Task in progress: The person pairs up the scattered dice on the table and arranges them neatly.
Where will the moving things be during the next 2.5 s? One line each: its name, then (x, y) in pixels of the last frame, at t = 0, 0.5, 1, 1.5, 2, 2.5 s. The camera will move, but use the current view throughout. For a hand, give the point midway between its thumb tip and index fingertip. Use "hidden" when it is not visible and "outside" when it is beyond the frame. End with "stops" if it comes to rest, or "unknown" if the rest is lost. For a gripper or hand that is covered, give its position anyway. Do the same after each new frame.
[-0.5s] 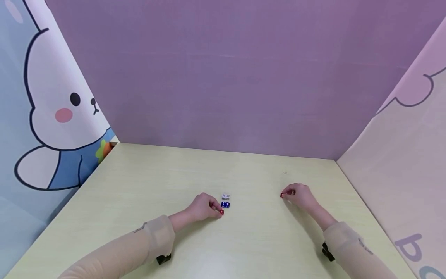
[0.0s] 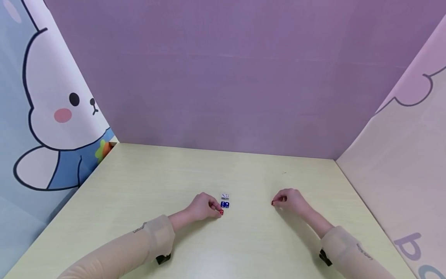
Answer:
small red die: (273, 203) (266, 211) (256, 216) (243, 218) (230, 216) (226, 212)
right hand: (273, 203) (265, 211) (256, 217) (243, 219) (230, 216) (226, 212)

